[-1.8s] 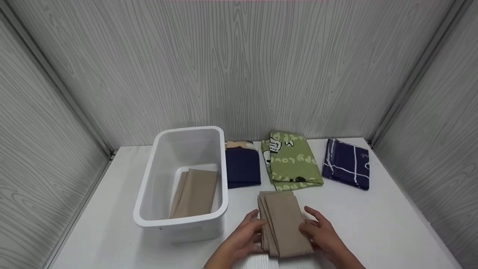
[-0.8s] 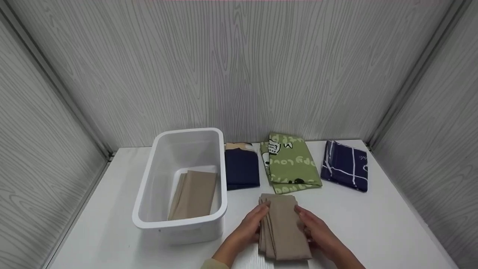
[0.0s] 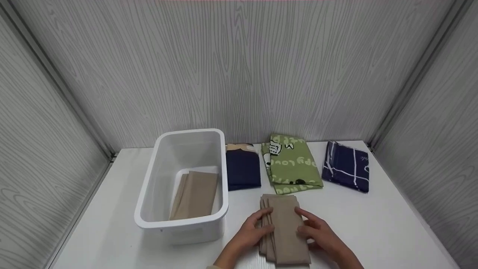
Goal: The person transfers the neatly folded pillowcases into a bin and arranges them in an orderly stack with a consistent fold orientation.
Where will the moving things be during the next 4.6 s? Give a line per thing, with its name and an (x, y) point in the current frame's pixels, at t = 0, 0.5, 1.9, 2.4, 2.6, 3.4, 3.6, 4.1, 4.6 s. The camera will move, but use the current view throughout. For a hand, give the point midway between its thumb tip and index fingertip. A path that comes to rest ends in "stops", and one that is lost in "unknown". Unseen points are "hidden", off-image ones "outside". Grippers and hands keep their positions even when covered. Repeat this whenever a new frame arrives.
folded beige pillowcase: (285, 229) (285, 229) (283, 207) (271, 191) (262, 186) (234, 179) (228, 179) (217, 175) (208, 175)
left hand: (269, 212) (273, 218) (269, 197) (255, 180) (247, 175) (217, 169) (212, 169) (202, 166) (194, 166)
right hand: (293, 213) (292, 218) (293, 198) (281, 181) (273, 176) (243, 166) (238, 165) (227, 162) (218, 163)

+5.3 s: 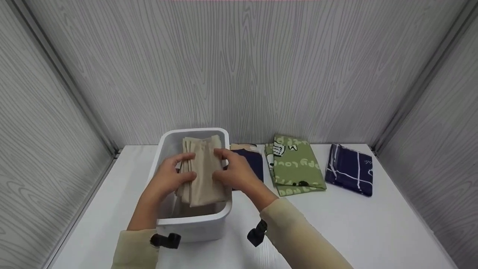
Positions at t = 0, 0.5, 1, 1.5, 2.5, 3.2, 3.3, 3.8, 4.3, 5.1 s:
folded beige pillowcase: (204, 170) (198, 172) (198, 173) (198, 174) (198, 177) (195, 191) stops
left hand: (192, 160) (187, 161) (187, 162) (188, 163) (186, 162) (188, 163) (191, 162) (231, 171) (275, 207) (253, 192)
right hand: (212, 157) (207, 159) (208, 161) (208, 162) (210, 161) (213, 160) (215, 160) (238, 162) (259, 176) (263, 188)

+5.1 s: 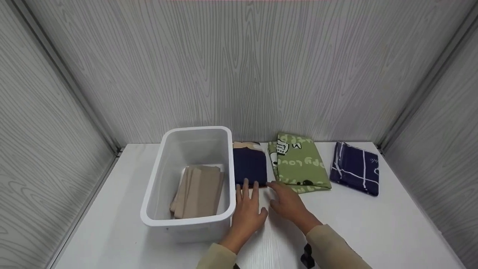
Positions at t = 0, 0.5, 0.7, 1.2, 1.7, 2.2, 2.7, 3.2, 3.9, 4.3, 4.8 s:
folded navy pillowcase with tan band: (249, 164) (250, 165) (251, 165) (253, 170) (254, 171) (255, 178) (260, 185) (260, 190) (260, 196) (261, 200) (262, 203)
left hand: (257, 191) (252, 187) (252, 188) (252, 194) (253, 193) (254, 201) (256, 209) (256, 215) (256, 222) (257, 226) (259, 231)
right hand: (266, 188) (256, 185) (256, 187) (261, 193) (260, 188) (262, 196) (265, 206) (265, 212) (267, 219) (268, 223) (271, 226)

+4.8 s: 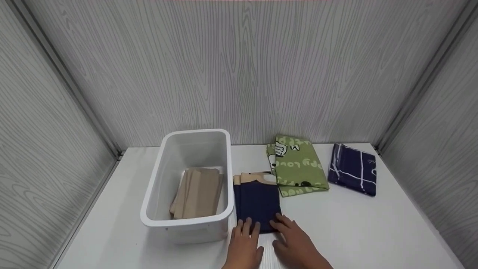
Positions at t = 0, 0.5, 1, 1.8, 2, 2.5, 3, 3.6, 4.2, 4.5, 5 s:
folded navy pillowcase with tan band: (257, 202) (258, 205) (260, 210) (261, 211) (263, 213) (270, 220) (273, 227) (275, 226) (280, 226) stops
left hand: (257, 232) (259, 236) (260, 236) (244, 207) (246, 208) (246, 211) (247, 209) (251, 206) (256, 203) (259, 200) (254, 200)
right hand: (269, 227) (270, 231) (271, 234) (288, 208) (288, 209) (296, 210) (297, 210) (295, 203) (295, 206) stops

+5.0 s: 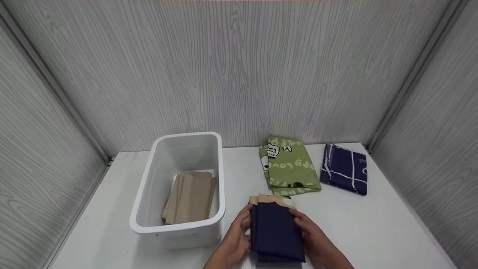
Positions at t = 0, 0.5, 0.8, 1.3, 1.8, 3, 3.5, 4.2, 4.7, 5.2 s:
folded navy pillowcase with tan band: (276, 227) (278, 223) (280, 225) (279, 223) (279, 226) (279, 229) (283, 225) (283, 211) (269, 198) (250, 187)
left hand: (246, 202) (248, 200) (251, 201) (259, 204) (257, 207) (260, 215) (263, 212) (266, 198) (250, 186) (228, 177)
right hand: (287, 209) (290, 202) (294, 204) (290, 205) (289, 208) (290, 216) (294, 212) (297, 198) (284, 183) (265, 171)

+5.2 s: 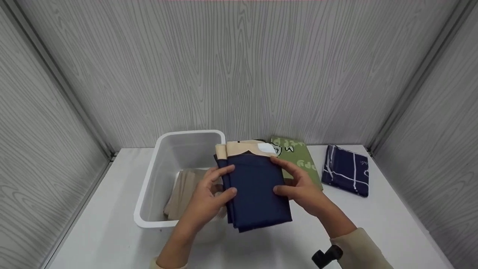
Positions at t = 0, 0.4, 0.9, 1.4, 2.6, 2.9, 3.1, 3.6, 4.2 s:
folded navy pillowcase with tan band: (253, 185) (239, 181) (229, 179) (219, 176) (201, 184) (198, 182) (198, 180) (194, 180) (193, 181)
left hand: (232, 175) (217, 171) (207, 168) (202, 170) (186, 172) (183, 170) (182, 169) stops
right hand: (269, 170) (253, 164) (239, 161) (231, 159) (217, 163) (214, 163) (213, 162) (210, 163) (208, 164)

